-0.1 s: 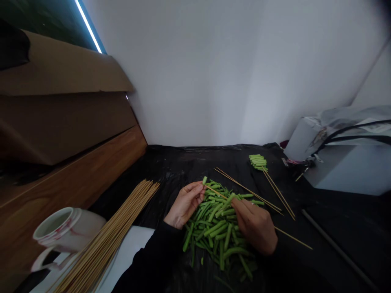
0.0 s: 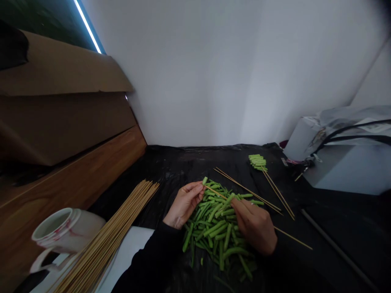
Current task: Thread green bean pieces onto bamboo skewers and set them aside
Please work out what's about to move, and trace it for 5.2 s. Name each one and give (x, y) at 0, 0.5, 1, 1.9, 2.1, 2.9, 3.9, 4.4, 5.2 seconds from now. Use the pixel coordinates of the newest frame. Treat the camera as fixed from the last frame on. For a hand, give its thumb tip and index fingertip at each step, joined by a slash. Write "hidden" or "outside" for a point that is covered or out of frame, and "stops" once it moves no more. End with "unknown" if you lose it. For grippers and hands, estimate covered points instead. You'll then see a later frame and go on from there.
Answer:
green bean piece: (204, 182) (205, 184) (206, 184) (210, 188) (217, 192) (221, 198) (228, 196) (227, 196) (225, 198)
left hand: (204, 186)/(203, 185) (205, 188)/(204, 186) (206, 188)/(205, 186) (212, 193)/(211, 191) (218, 198)/(215, 197) (223, 204)/(221, 202) (208, 196)/(212, 191) (199, 182)/(202, 179) (203, 187)/(202, 183)

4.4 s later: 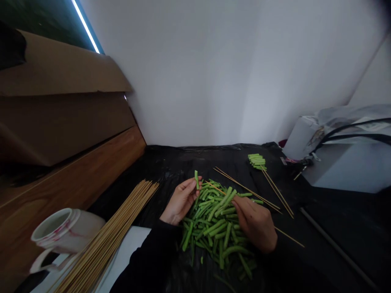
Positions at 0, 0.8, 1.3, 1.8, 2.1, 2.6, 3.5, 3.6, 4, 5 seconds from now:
green bean piece: (230, 198) (228, 200) (228, 200) (229, 200) (228, 200) (228, 201) (225, 204) (226, 203) (231, 198) (229, 200)
green bean piece: (227, 195) (225, 197) (225, 198) (225, 198) (225, 198) (225, 199) (222, 202) (222, 201) (227, 196) (225, 197)
green bean piece: (197, 181) (202, 181) (202, 182) (201, 182) (201, 182) (203, 183) (219, 198) (219, 197) (224, 194) (222, 195)
left hand: (199, 182)/(202, 179) (203, 187)/(202, 182) (202, 186)/(202, 181) (201, 183)/(202, 181) (201, 184)/(202, 182) (203, 187)/(204, 185) (220, 203)/(221, 200) (217, 200)/(218, 197) (199, 189)/(199, 190) (201, 187)/(203, 184)
right hand: (236, 205)/(230, 199) (234, 207)/(228, 201) (234, 207)/(228, 203) (234, 207)/(228, 201) (234, 207)/(228, 202) (235, 208)/(227, 201) (233, 212)/(224, 204) (234, 210)/(226, 202) (236, 205)/(231, 200) (234, 206)/(229, 202)

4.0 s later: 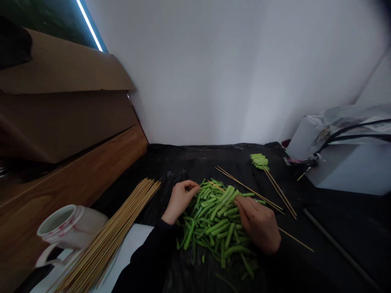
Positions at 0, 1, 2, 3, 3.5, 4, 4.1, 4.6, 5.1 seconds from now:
green bean piece: (233, 198) (231, 199) (230, 201) (230, 201) (229, 202) stops
green bean piece: (229, 195) (227, 197) (226, 198) (226, 198) (225, 200) stops
green bean piece: (226, 193) (224, 194) (223, 196) (223, 196) (222, 197) stops
green bean piece: hidden (202, 183) (205, 182) (204, 181) (205, 183) (206, 184) (206, 184) (219, 195) (219, 196)
left hand: (201, 188)/(200, 188) (203, 186)/(205, 183) (205, 186)/(205, 182) (204, 186)/(204, 182) (204, 186)/(206, 184) (205, 187)/(205, 185) (205, 188)/(205, 185) (218, 199)/(217, 197) (221, 201)/(219, 200)
right hand: (238, 204)/(233, 199) (236, 206)/(231, 202) (236, 207)/(230, 201) (235, 206)/(230, 202) (237, 209)/(229, 203) (236, 209)/(228, 205) (235, 209)/(228, 206) (233, 211)/(226, 210) (236, 211)/(226, 203)

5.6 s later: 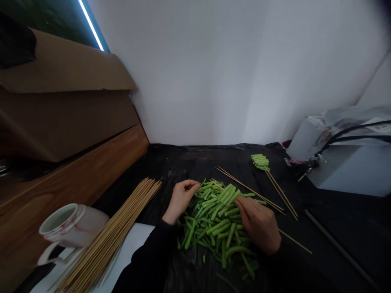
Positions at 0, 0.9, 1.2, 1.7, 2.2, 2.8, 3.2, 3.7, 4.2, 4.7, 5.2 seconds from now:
pair of bamboo skewers: (241, 201) (241, 202) (240, 202) (239, 203) (239, 203) (239, 204) (238, 206) (238, 206) stops
green bean piece: (234, 197) (233, 198) (233, 198) (231, 199) (231, 200) (230, 201) (230, 202) stops
green bean piece: (230, 195) (229, 195) (229, 195) (228, 197) (227, 198) (226, 198) (226, 200) stops
green bean piece: (227, 192) (226, 193) (226, 193) (225, 194) (224, 195) (223, 197) stops
green bean piece: (224, 191) (223, 192) (223, 192) (222, 194) (221, 194) (220, 195) stops
green bean piece: hidden (202, 184) (201, 185) (205, 186) (203, 184) (205, 183) (206, 183) (206, 183) (207, 183) (208, 185) (210, 185)
left hand: (200, 185)/(201, 185) (200, 189)/(204, 182) (200, 184)/(203, 178) (206, 187)/(207, 184) (205, 186)/(205, 182) (205, 186)/(206, 182) (206, 187)/(207, 183) (205, 187)/(206, 185) (207, 187)/(206, 185) (208, 189)/(207, 186) (210, 189)/(209, 187)
right hand: (238, 204)/(234, 202) (237, 205)/(232, 201) (238, 205)/(233, 201) (237, 206)/(232, 202) (238, 208)/(230, 204) (237, 208)/(230, 204) (236, 209)/(230, 207) (236, 209)/(230, 207) (235, 209)/(230, 210) (234, 210)/(230, 211) (234, 210)/(231, 213)

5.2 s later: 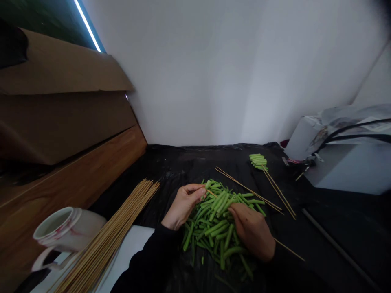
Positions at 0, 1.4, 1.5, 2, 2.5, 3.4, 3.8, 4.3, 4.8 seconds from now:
green bean piece: (224, 203) (223, 202) (224, 200) (228, 196) (228, 196) (224, 200) stops
green bean piece: (221, 200) (220, 201) (221, 199) (225, 194) (225, 194) (221, 198) stops
green bean piece: (218, 199) (217, 199) (218, 197) (222, 192) (222, 193) (218, 197) stops
green bean piece: (208, 186) (215, 194) (216, 193) (219, 190) (219, 190) (216, 193) stops
left hand: (208, 190)/(207, 188) (217, 199)/(216, 199) (214, 194)/(215, 195) (209, 201)/(208, 200) (208, 197)/(209, 196) (202, 186)/(203, 182) (203, 187)/(203, 184) (204, 188)/(203, 185) (205, 188)/(205, 188)

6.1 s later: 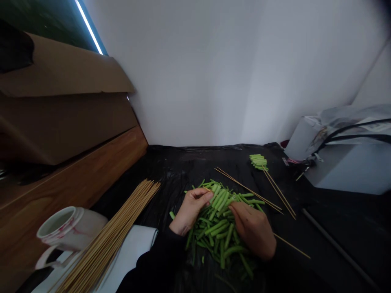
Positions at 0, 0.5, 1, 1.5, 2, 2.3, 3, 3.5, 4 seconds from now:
green bean piece: hidden hidden hidden (195, 185) (202, 183) (203, 183) (203, 183) (204, 186) (206, 186)
left hand: (213, 194)/(213, 196) (199, 183)/(201, 184) (185, 196)/(192, 191) (195, 188)/(196, 187) (202, 188)/(203, 185) (203, 189)/(203, 185) (202, 187)/(202, 185) (204, 190)/(203, 188) (205, 191)/(204, 189)

